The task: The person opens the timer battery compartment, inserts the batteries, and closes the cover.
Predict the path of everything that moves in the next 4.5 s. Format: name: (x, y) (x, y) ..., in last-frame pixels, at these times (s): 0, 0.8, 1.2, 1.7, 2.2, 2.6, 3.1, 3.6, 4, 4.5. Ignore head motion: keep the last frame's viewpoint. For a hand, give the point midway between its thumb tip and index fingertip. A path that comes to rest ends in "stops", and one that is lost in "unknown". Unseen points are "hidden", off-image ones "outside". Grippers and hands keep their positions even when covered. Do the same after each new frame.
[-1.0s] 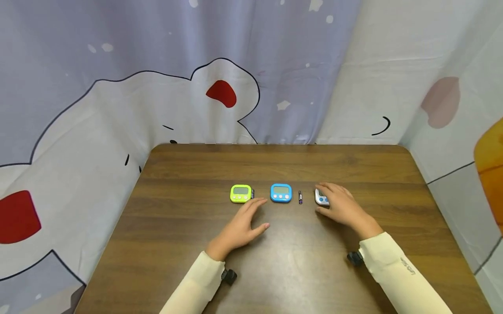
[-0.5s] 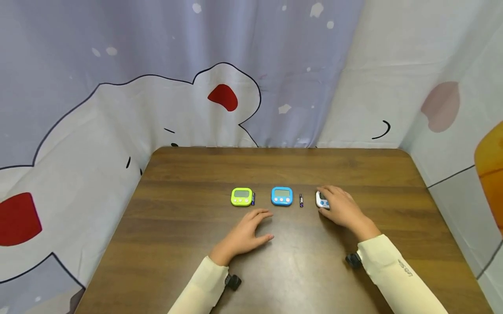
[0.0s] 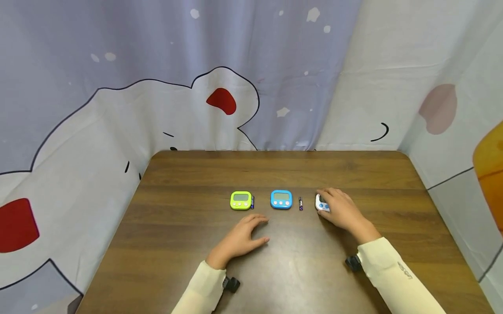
white digital timer: (322, 203) (318, 195) (307, 193) (294, 198) (292, 200) (294, 198) (297, 197) (296, 198) stops
left hand: (266, 227) (264, 223) (264, 220) (267, 216) (269, 208) (278, 197) (289, 196) stops
right hand: (313, 199) (309, 190) (304, 189) (293, 193) (291, 193) (295, 193) stops

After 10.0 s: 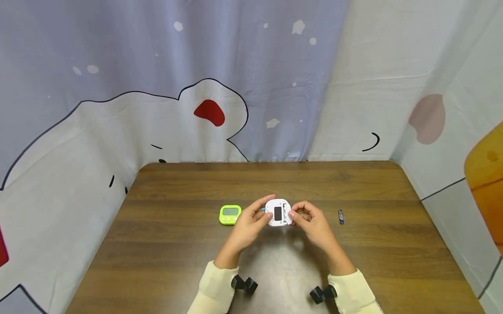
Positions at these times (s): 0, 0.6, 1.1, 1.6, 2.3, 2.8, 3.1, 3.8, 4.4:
white battery cover: (288, 213) (288, 214) (290, 219) (283, 233) (282, 247) stops
right hand: (287, 212) (287, 211) (288, 217) (282, 230) (280, 242) (282, 242) (282, 241) (315, 217) (333, 211)

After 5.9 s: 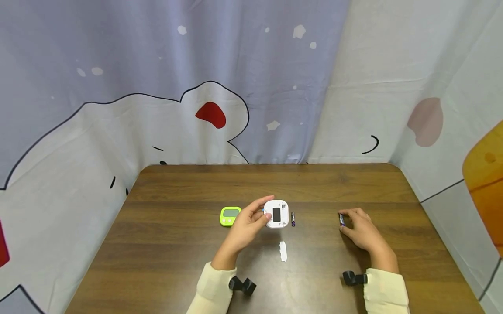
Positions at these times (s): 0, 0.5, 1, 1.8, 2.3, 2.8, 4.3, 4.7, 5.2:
blue and silver AAA battery: (342, 220) (340, 214) (337, 206) (321, 200) (309, 199) (296, 205) (286, 211) stops
right hand: (335, 217) (334, 211) (332, 204) (321, 201) (310, 202) (298, 210) (285, 215) stops

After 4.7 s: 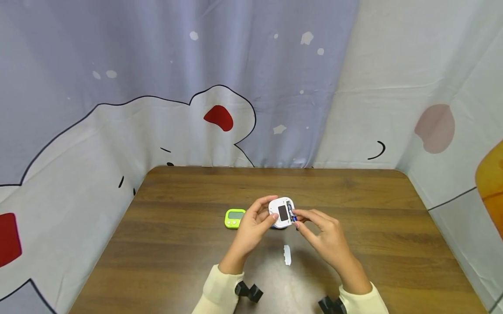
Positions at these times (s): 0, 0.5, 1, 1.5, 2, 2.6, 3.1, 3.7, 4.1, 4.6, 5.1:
white digital timer: (282, 213) (282, 214) (284, 216) (287, 220) (288, 221) (288, 223) (289, 224) (288, 222) (285, 219) (284, 217) (280, 215)
blue and silver AAA battery: (292, 213) (293, 215) (294, 217) (295, 222) (295, 223) (296, 225) (297, 225) (296, 221) (293, 219) (291, 217) (288, 214)
left hand: (274, 206) (275, 206) (277, 208) (279, 212) (281, 212) (282, 214) (283, 215) (281, 213) (278, 210) (276, 208) (273, 206)

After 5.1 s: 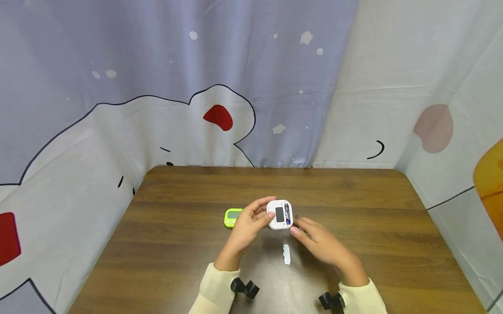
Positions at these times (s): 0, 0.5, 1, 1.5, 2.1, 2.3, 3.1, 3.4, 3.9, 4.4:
white battery cover: (287, 254) (287, 254) (287, 258) (287, 255) (287, 253) (285, 249) (285, 244) (285, 238) (292, 222) (299, 212)
right hand: (286, 225) (283, 247) (285, 253) (283, 251) (284, 250) (283, 245) (283, 239) (284, 235) (289, 215) (299, 207)

